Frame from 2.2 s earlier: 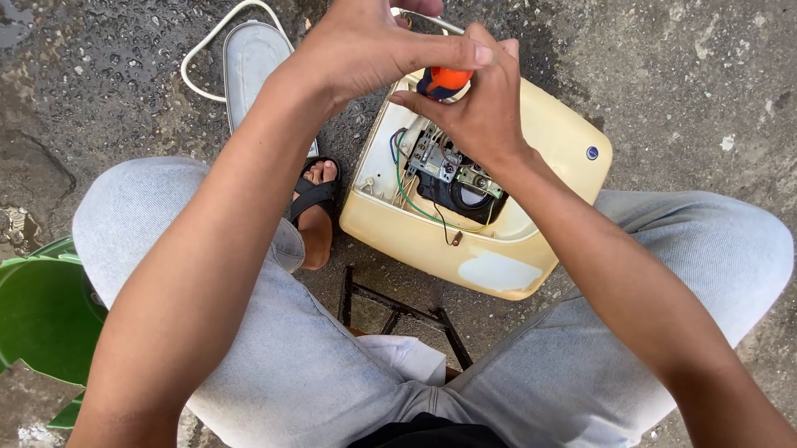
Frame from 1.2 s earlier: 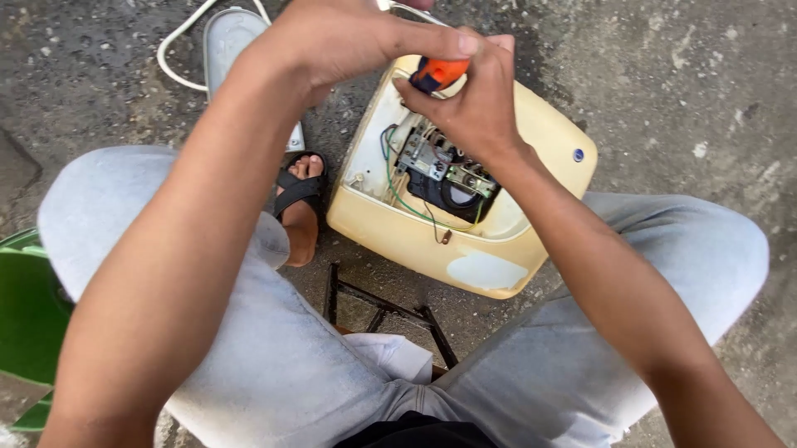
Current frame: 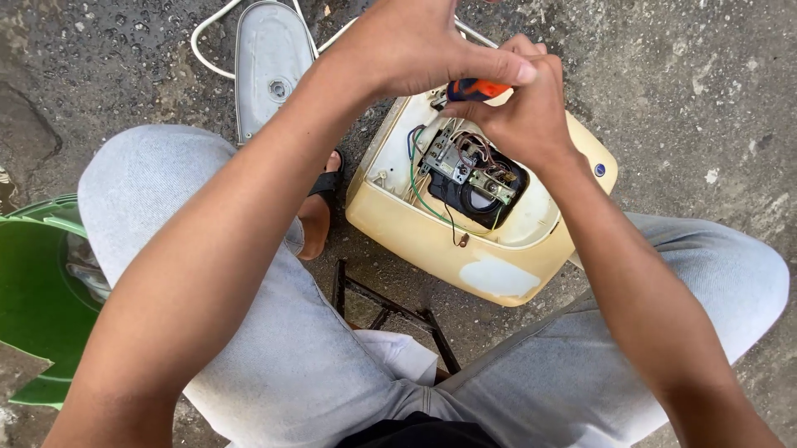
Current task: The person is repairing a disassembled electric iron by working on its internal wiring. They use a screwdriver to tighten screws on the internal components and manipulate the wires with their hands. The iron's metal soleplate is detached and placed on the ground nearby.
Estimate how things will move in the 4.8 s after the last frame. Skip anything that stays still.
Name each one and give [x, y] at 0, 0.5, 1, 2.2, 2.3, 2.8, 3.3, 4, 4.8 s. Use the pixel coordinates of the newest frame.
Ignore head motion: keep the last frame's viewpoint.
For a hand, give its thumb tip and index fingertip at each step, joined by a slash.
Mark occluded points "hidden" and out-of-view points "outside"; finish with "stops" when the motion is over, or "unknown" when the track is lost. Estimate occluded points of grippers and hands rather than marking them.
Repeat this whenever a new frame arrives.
orange and blue screwdriver: [471, 90] [473, 81] [473, 78] [477, 73] [478, 74] [473, 68] [481, 69] [483, 74] [480, 62]
left hand: [528, 81]/[485, 9] [529, 56]/[471, 49] [528, 52]/[463, 43] [518, 51]/[498, 53] [519, 54]/[492, 59] [511, 51]/[507, 46] [515, 55]/[505, 34] [517, 56]/[496, 21] [523, 37]/[510, 46]
right hand: [447, 113]/[476, 88] [455, 110]/[468, 73] [441, 109]/[470, 70] [436, 107]/[474, 50] [453, 107]/[466, 58] [434, 92]/[478, 48] [441, 85]/[487, 49] [433, 90]/[482, 58] [437, 77]/[471, 83]

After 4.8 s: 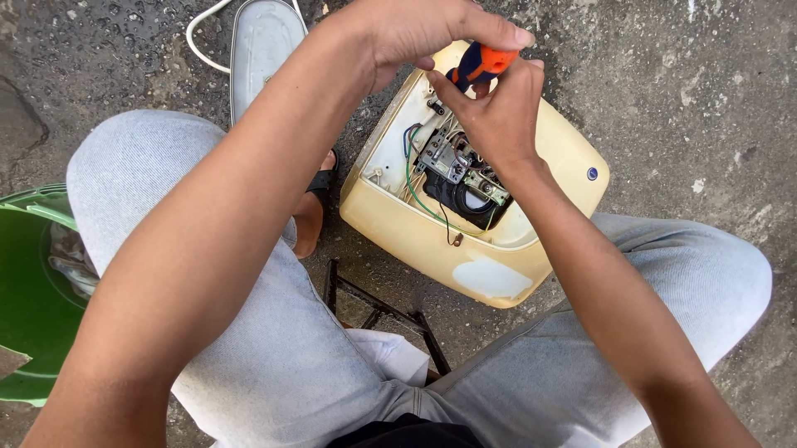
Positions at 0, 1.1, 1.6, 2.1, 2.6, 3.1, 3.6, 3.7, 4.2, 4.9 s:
orange and blue screwdriver: [478, 66] [489, 78] [527, 45] [495, 78] [519, 75] [538, 28] [490, 80] [496, 58] [599, 180] [592, 214]
left hand: [522, 42]/[509, 50] [550, 53]/outside [566, 17]/[517, 18] [520, 43]/[501, 53] [582, 54]/outside [48, 216]/[14, 205] outside outside [368, 90]/[383, 96] [311, 58]/outside
right hand: [434, 79]/[468, 86] [463, 104]/[471, 83] [495, 62]/[511, 68] [489, 145]/outside [562, 70]/[561, 28] outside [492, 84]/[498, 59] [502, 62]/[512, 38] [612, 177]/[622, 167] [606, 211]/[620, 210]

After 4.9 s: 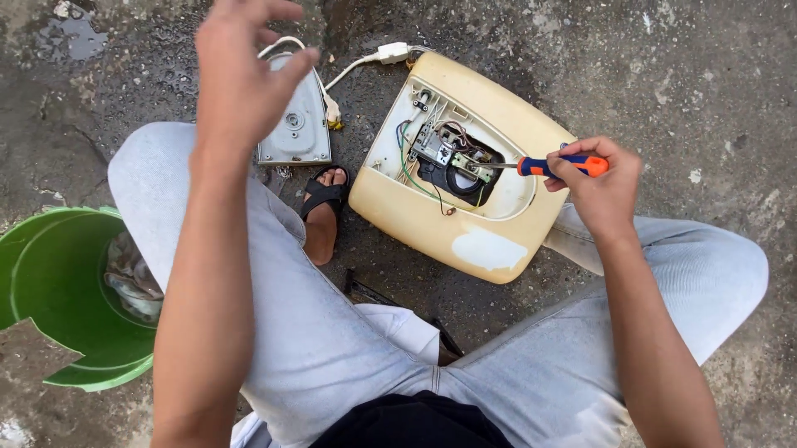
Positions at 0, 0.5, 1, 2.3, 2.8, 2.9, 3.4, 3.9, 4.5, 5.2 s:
orange and blue screwdriver: [543, 167] [610, 168] hidden hidden hidden hidden [588, 216] [390, 56] [396, 75] [508, 54]
small dark screw: hidden hidden hidden hidden hidden hidden [323, 106] [354, 81] [363, 78] [463, 59]
left hand: [308, 57]/[297, 16] [144, 274]/[129, 270] [203, 291]/[168, 273] [328, 178]/[327, 179] [328, 179]/[324, 179] [327, 177]/[317, 177] [315, 105]/[324, 108] [350, 85]/[359, 90] [353, 80]/[363, 92] [337, 192]/[340, 196]
right hand: [553, 162]/[563, 159] [621, 181]/[622, 167] [588, 176]/[575, 154] unknown

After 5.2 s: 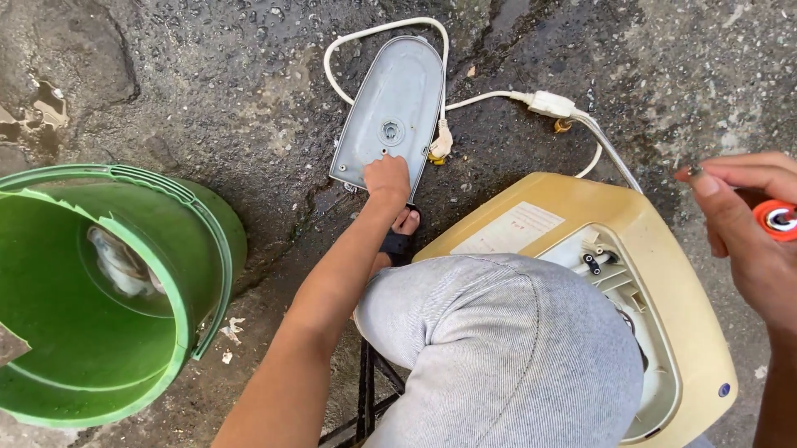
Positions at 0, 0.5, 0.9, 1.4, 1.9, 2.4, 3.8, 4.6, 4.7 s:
orange and blue screwdriver: [778, 220] [763, 249] outside outside outside outside outside outside outside
small dark screw: [692, 171] [702, 205] outside [715, 440] outside outside [705, 426] [749, 438] [725, 420]
left hand: [393, 174]/[393, 179] [383, 170]/[386, 173] [421, 115]/[386, 98] [728, 421]/[690, 395] [710, 439]/[684, 427] [708, 435]/[683, 411] [686, 421]/[667, 390] [717, 416]/[688, 410] [718, 419]/[688, 415]
right hand: [708, 187]/[712, 173] [721, 217]/[712, 206] outside outside/[713, 447] outside outside outside outside/[751, 437] outside/[730, 417]

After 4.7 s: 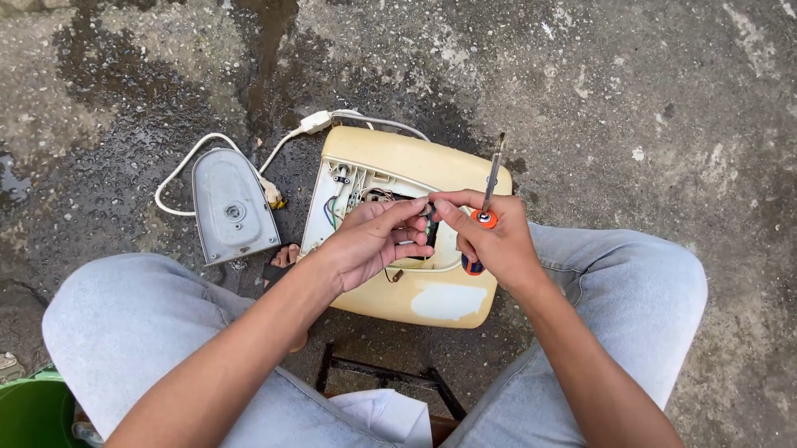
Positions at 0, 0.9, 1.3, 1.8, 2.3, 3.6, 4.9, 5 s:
orange and blue screwdriver: [483, 218] [502, 200] [486, 205] [470, 212] [470, 214] [459, 215] [446, 220] [447, 219]
small dark screw: [430, 199] [451, 182] [438, 191] [432, 215] [431, 212] [431, 214] [421, 218] [422, 218]
left hand: [420, 202]/[424, 216] [420, 199]/[426, 205] [428, 216]/[430, 211] [430, 229]/[432, 219] [427, 216]/[426, 205] [411, 224]/[413, 219] stops
right hand: [446, 208]/[436, 196] [463, 183]/[454, 186] [451, 200]/[446, 191] [438, 219]/[439, 212] [438, 215]/[438, 212] [441, 218]/[440, 212] [429, 226]/[429, 221] [430, 226]/[429, 221]

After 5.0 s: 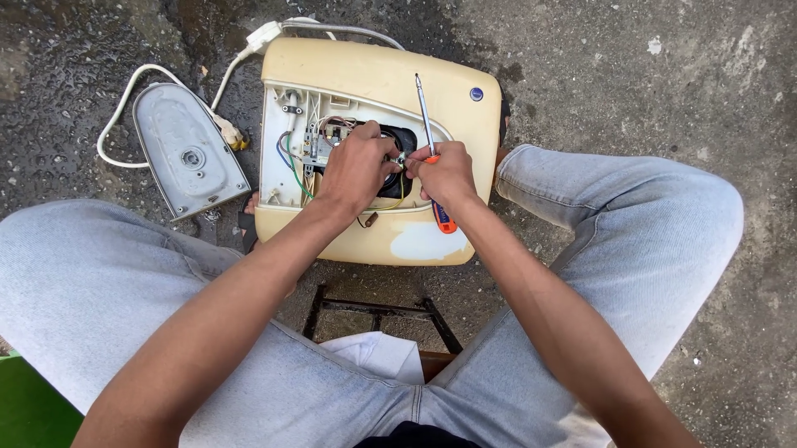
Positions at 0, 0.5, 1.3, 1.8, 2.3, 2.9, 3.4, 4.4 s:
orange and blue screwdriver: [433, 159] [432, 155] [473, 171] [455, 221] [450, 214] [439, 171] [448, 112] [406, 142]
right hand: [414, 168]/[413, 163] [412, 162]/[412, 158] [463, 176]/[463, 148] [448, 226]/[445, 198] [443, 223]/[438, 195] [448, 163]/[444, 146] [430, 108]/[429, 105] [431, 124]/[431, 112]

